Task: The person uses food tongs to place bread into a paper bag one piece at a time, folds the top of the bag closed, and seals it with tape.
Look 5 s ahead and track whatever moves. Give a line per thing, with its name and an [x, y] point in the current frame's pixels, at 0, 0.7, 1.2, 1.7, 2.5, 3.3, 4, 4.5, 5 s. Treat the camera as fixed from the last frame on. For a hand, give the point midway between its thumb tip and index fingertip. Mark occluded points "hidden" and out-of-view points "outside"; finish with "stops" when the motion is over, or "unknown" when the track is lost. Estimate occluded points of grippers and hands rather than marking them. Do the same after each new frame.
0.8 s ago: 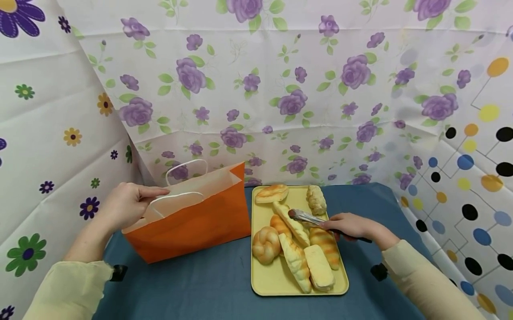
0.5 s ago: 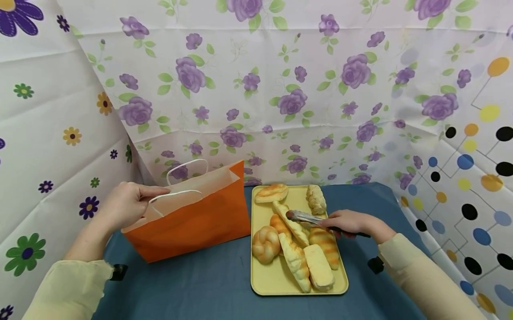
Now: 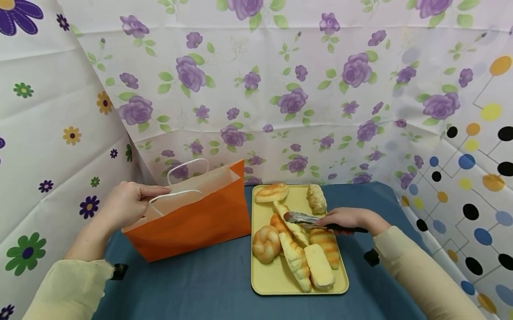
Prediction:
metal food tongs: [311, 221] [311, 220] [315, 218] [322, 204] [321, 194] [319, 191] [311, 184] [304, 180] [292, 176]
yellow twisted bread: [292, 224] [291, 223] [292, 220] [296, 198] [290, 184] [285, 180] [276, 174] [267, 172] [256, 167]
right hand: [320, 226] [315, 225] [319, 219] [326, 209] [325, 199] [323, 197] [315, 189] [308, 185] [299, 180]

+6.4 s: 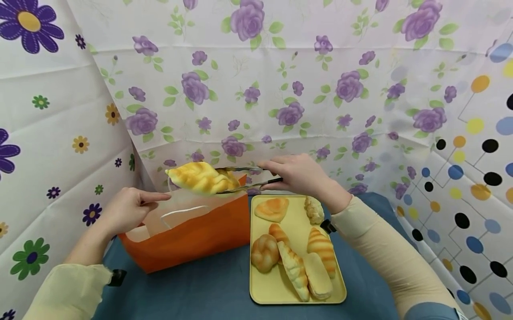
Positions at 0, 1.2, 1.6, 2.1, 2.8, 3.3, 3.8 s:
metal food tongs: [247, 178] [233, 182] [232, 180] [234, 186] [230, 181] [236, 195] [235, 202]
yellow twisted bread: [200, 178] [185, 185] [187, 184] [191, 190] [187, 187] [192, 208] [195, 217]
left hand: [162, 201] [161, 202] [162, 202] [162, 201] [162, 204] [160, 198] [156, 193]
right hand: [258, 178] [243, 182] [244, 180] [244, 185] [239, 179] [240, 192] [243, 200]

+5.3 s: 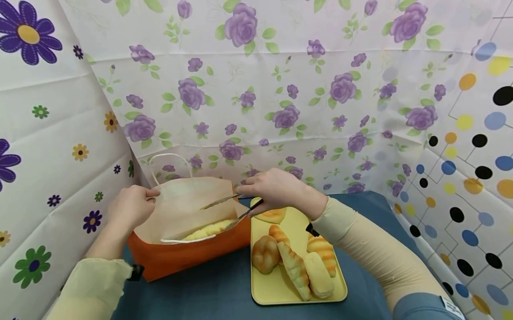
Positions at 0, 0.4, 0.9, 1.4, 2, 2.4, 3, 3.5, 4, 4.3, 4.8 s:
metal food tongs: [235, 205] [234, 201] [236, 190] [244, 177] [271, 176] [299, 184] [327, 206] [339, 231] [338, 241] [334, 243] [330, 244]
orange paper bag: [191, 241] [192, 238] [193, 234] stops
left hand: [157, 194] [156, 197] [160, 199] [164, 203] stops
right hand: [240, 205] [240, 199] [243, 188] [248, 179] [276, 179] [303, 190] [332, 209] [346, 235] [349, 242] [349, 245] [341, 248]

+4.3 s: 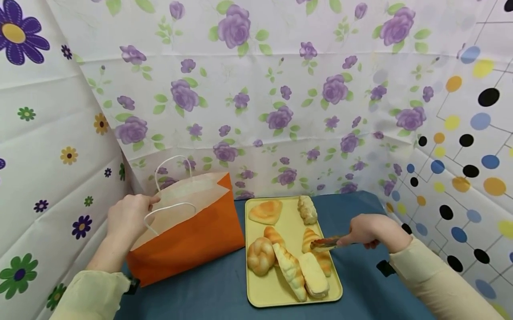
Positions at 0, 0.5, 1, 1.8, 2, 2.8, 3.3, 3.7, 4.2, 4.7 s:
metal food tongs: [329, 243] [324, 243] [324, 243] [319, 235] [320, 234] [320, 236] [322, 235] [321, 235] [324, 230] [325, 211]
orange striped croissant: [316, 250] [316, 249] [316, 248] [308, 237] [308, 237] [307, 237] [306, 237] [304, 237] [301, 230] [299, 205]
right hand: [343, 245] [335, 248] [333, 245] [326, 241] [325, 241] [326, 243] [325, 241] [325, 239] [326, 231] [328, 217]

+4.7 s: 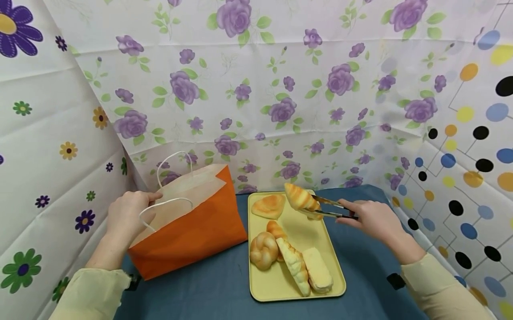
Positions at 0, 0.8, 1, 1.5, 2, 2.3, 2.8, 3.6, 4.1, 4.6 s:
metal food tongs: [329, 207] [323, 201] [320, 200] [318, 198] [310, 194] [305, 193] [298, 191] [270, 187] [262, 184] [251, 179]
orange striped croissant: [302, 200] [296, 189] [294, 185] [292, 182] [282, 179] [280, 177] [271, 178] [240, 180] [230, 177] [217, 174]
right hand: [332, 212] [325, 206] [322, 205] [321, 203] [313, 199] [309, 197] [302, 197] [278, 191] [270, 188] [260, 182]

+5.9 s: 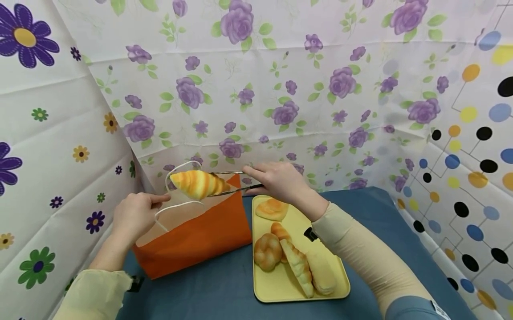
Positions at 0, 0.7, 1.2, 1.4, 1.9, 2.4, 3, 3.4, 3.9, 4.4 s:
metal food tongs: [233, 181] [237, 190] [237, 190] [237, 191] [237, 189] [238, 189] [240, 187] [246, 182] [256, 177] [280, 181]
orange striped croissant: [198, 184] [204, 196] [204, 196] [203, 199] [201, 216] hidden hidden hidden hidden hidden
right hand: [243, 182] [247, 189] [248, 190] [248, 190] [248, 188] [248, 188] [249, 187] [252, 184] [262, 179] [287, 185]

